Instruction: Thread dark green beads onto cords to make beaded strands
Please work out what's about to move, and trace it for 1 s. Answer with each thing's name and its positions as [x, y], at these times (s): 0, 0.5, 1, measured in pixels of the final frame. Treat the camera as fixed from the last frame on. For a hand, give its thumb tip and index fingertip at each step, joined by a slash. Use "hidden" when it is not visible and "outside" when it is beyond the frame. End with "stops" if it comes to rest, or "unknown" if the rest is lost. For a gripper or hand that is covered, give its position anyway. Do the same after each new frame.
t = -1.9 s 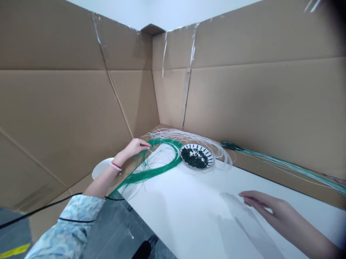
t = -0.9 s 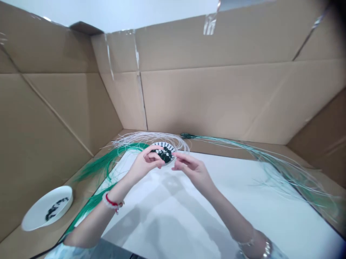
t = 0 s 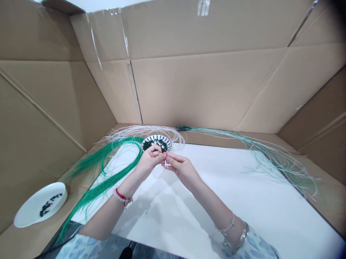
left hand: [165, 152]/[166, 150] [167, 157]/[168, 156] [166, 157]/[166, 158]

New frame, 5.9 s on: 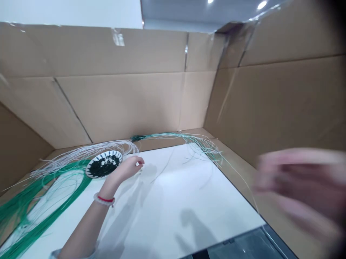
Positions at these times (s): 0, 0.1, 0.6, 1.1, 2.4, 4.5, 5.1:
thin green cord: [171, 157] [171, 157] [169, 157] [168, 160] [164, 157] [165, 207] hidden
thin white cord: hidden [225, 164] [217, 160] [220, 161] [176, 153] [168, 205] hidden
left hand: [147, 166]/[147, 164] [137, 170]/[136, 169] [103, 195]/[107, 200] [159, 187]/[158, 183] [123, 169]/[121, 173] unknown

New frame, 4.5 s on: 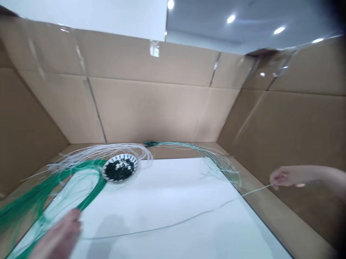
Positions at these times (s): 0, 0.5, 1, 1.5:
right hand: [261, 158]/[265, 167] [124, 178]/[123, 173] [119, 173]/[119, 170] [116, 169]/[118, 166]

